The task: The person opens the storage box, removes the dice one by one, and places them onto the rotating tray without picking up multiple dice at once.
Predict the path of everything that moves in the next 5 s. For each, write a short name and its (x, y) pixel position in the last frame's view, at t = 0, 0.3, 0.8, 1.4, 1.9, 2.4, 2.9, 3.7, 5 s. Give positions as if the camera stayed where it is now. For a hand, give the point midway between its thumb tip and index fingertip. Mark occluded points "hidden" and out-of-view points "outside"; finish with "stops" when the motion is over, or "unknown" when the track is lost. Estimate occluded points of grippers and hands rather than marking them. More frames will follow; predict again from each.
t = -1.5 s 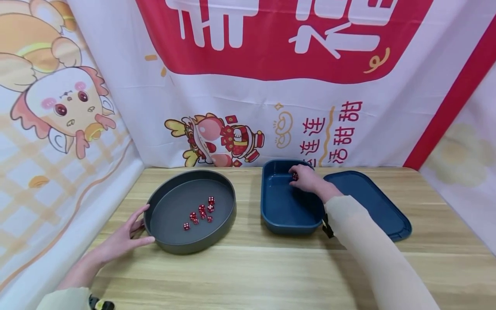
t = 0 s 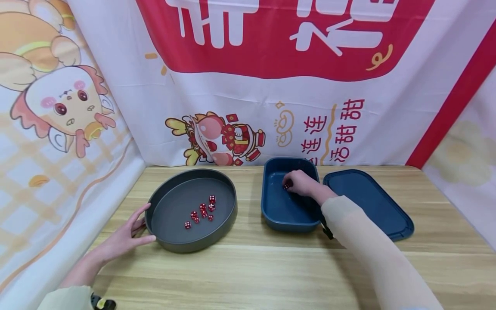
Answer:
red die with white pips: (286, 185) (285, 185) (261, 187) (221, 201) (215, 209) stops
right hand: (280, 187) (279, 185) (256, 188) (216, 202) (211, 211) (215, 205) (243, 187) (287, 178) (287, 179)

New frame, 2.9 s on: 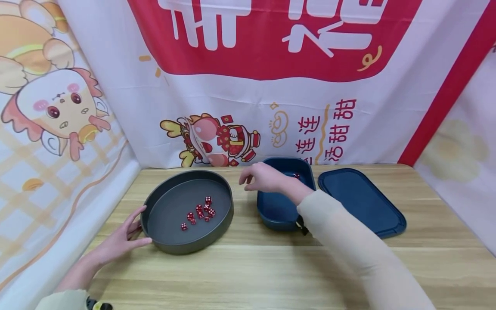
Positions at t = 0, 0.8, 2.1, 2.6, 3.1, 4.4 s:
red die with white pips: (296, 176) hidden (292, 178) (287, 182) (283, 183) (202, 202)
right hand: (238, 187) (282, 177) (282, 179) (281, 184) (278, 183) (197, 203)

